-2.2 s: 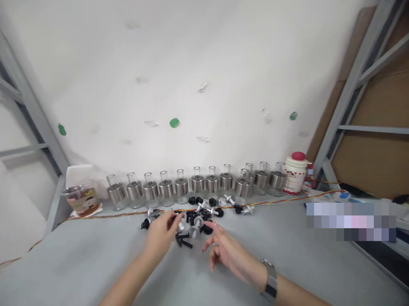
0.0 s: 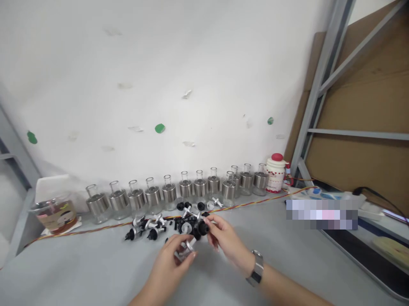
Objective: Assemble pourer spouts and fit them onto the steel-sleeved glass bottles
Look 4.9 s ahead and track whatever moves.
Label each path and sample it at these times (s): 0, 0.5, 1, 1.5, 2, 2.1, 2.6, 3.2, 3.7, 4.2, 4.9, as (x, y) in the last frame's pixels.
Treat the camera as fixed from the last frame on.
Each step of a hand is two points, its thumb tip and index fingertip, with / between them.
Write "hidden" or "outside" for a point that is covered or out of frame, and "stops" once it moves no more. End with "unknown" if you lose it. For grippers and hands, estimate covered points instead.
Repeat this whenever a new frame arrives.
silver pourer spout: (189, 247) (191, 258) (184, 230) (182, 233) (185, 234) (186, 236) (189, 243) (190, 245) (187, 244) (189, 247) (191, 248)
black pourer stopper: (203, 226) (207, 224) (199, 227) (201, 226) (194, 233) (195, 233) (194, 235) (195, 240) (194, 235) (194, 242) (195, 244)
left hand: (194, 251)/(195, 238) (197, 248)/(198, 259) (187, 237)/(188, 227) (190, 241)/(187, 228) (189, 243)/(189, 231) (190, 245)/(192, 233) (189, 250)/(192, 229) (183, 250)/(192, 234) (191, 247)/(193, 255) (188, 254)/(188, 260) (188, 255)/(188, 267)
right hand: (205, 218)/(205, 225) (211, 213)/(209, 225) (204, 226)/(199, 219) (202, 232)/(199, 224) (200, 229)/(195, 228) (201, 228)/(196, 225) (198, 234)/(191, 224) (196, 238)/(194, 234) (197, 241)/(197, 226) (200, 233)/(198, 247) (198, 241)/(194, 246)

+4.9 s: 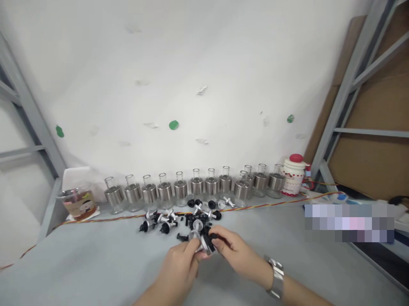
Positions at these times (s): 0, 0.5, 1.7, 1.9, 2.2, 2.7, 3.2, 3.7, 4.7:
silver pourer spout: (204, 245) (204, 250) (213, 261) (215, 267) (214, 278) (208, 246) (195, 230) (178, 224) (202, 250)
black pourer stopper: (210, 241) (210, 247) (219, 260) (220, 265) (220, 277) (214, 241) (198, 224) hidden hidden
small black spout cap: hidden hidden hidden hidden hidden hidden hidden (212, 227) (208, 236)
left hand: (201, 251)/(201, 262) (206, 256)/(203, 270) (209, 269)/(210, 280) (220, 273)/(209, 285) (219, 287)/(211, 294) (209, 250)/(208, 261) (201, 232)/(196, 245) (188, 220)/(180, 217) (214, 251)/(211, 243)
right hand: (212, 238)/(208, 243) (212, 246)/(208, 253) (213, 236)/(223, 258) (215, 242)/(223, 265) (215, 256)/(221, 280) (220, 218)/(219, 235) (213, 227)/(206, 226) (219, 230)/(211, 229) (212, 230)/(212, 229)

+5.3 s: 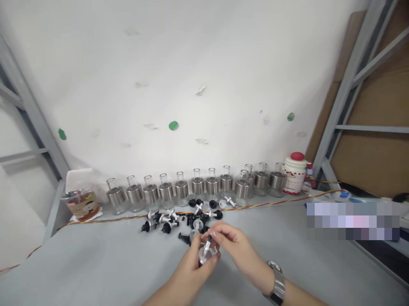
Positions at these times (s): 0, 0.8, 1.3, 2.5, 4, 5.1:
silver pourer spout: (205, 252) (203, 251) (177, 234) (180, 231) (175, 227) (185, 235)
black rubber cap strap: (191, 246) (191, 246) (191, 246) (191, 246) (191, 246) (206, 233)
left hand: (217, 254)/(215, 242) (209, 252)/(209, 247) (177, 241)/(181, 230) (183, 234)/(183, 230) (187, 220)/(183, 219) (183, 217)/(196, 224)
right hand: (211, 233)/(209, 239) (213, 242)/(207, 255) (210, 240)/(203, 219) (210, 251)/(202, 254) (212, 245)/(208, 240) (211, 233)/(207, 231)

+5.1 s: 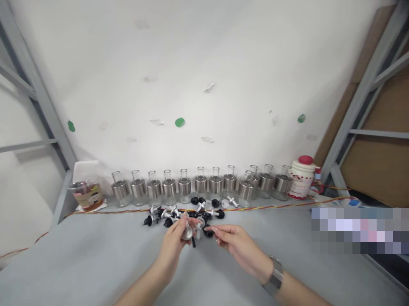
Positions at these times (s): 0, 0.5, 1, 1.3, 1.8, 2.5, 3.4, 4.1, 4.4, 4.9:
silver pourer spout: (187, 231) (196, 237) (202, 239) (203, 237) (205, 241) (206, 242) (206, 244) stops
black rubber cap strap: (208, 231) (202, 247) (204, 237) (208, 233) (207, 236) (207, 238) (207, 239) (205, 239) stops
left hand: (186, 214)/(198, 222) (195, 223)/(199, 229) (200, 228)/(208, 229) (204, 234)/(207, 225) (201, 231)/(209, 232) (202, 234)/(212, 234) (202, 232)/(209, 234) (202, 232)/(208, 232) (206, 234)/(211, 236) (205, 233)/(211, 239)
right hand: (214, 231)/(208, 229) (210, 244)/(212, 245) (212, 238)/(211, 236) (214, 237)/(213, 236) (213, 244)/(214, 246) (211, 245)/(217, 251) (210, 242)/(217, 249) (211, 241)/(215, 252) stops

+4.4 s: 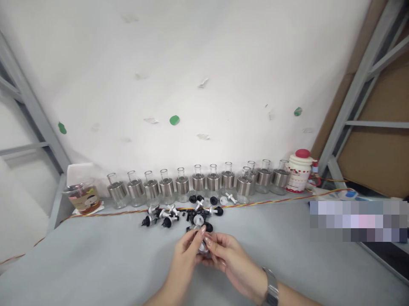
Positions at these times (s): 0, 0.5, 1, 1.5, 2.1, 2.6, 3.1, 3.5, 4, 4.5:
silver pourer spout: (203, 247) (202, 246) (200, 243) (202, 246) hidden hidden (154, 222) stops
black pourer stopper: (219, 211) (219, 211) (219, 211) (219, 211) (219, 211) (222, 213) (224, 214) (207, 229) (194, 226) (196, 228)
silver pourer spout: (213, 211) (213, 211) (213, 211) (213, 211) (213, 211) (213, 211) (213, 211) (213, 211) (213, 211) (222, 214)
left hand: (204, 232)/(209, 234) (203, 232)/(209, 237) (199, 225)/(208, 233) (198, 226)/(210, 236) (175, 211)/(176, 213) (181, 219)/(181, 207) (188, 233)/(192, 221) (205, 231)/(207, 223) (202, 228)/(197, 220) (204, 233)/(201, 220)
right hand: (208, 239)/(212, 249) (205, 241)/(211, 251) (203, 238)/(211, 248) (202, 244)/(214, 251) (211, 222)/(216, 243) (222, 222)/(213, 208) (226, 218)/(225, 215) (213, 232)/(211, 221) (216, 221)/(211, 211) (220, 214)/(218, 210)

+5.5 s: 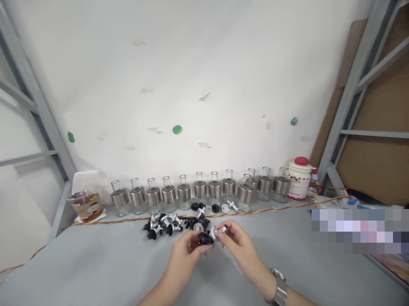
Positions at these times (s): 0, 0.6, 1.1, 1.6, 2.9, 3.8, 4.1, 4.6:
black pourer stopper: (204, 239) (205, 234) (203, 240) (201, 246) (199, 253) (202, 261) (202, 264) (201, 251)
silver pourer spout: (217, 232) (216, 231) (213, 237) (207, 246) (205, 255) (206, 261) (207, 265) (207, 250)
left hand: (209, 247)/(208, 236) (202, 239)/(207, 223) (201, 232)/(202, 243) (201, 231)/(204, 251) (199, 237)/(201, 256) (200, 247)/(207, 263) (203, 253)/(208, 265) (202, 231)/(202, 256)
right hand: (218, 230)/(218, 229) (221, 226)/(220, 230) (216, 236)/(217, 235) (212, 246)/(211, 254) (208, 258)/(205, 270) (221, 265)/(205, 267) (219, 268)/(206, 274) (207, 255)/(207, 256)

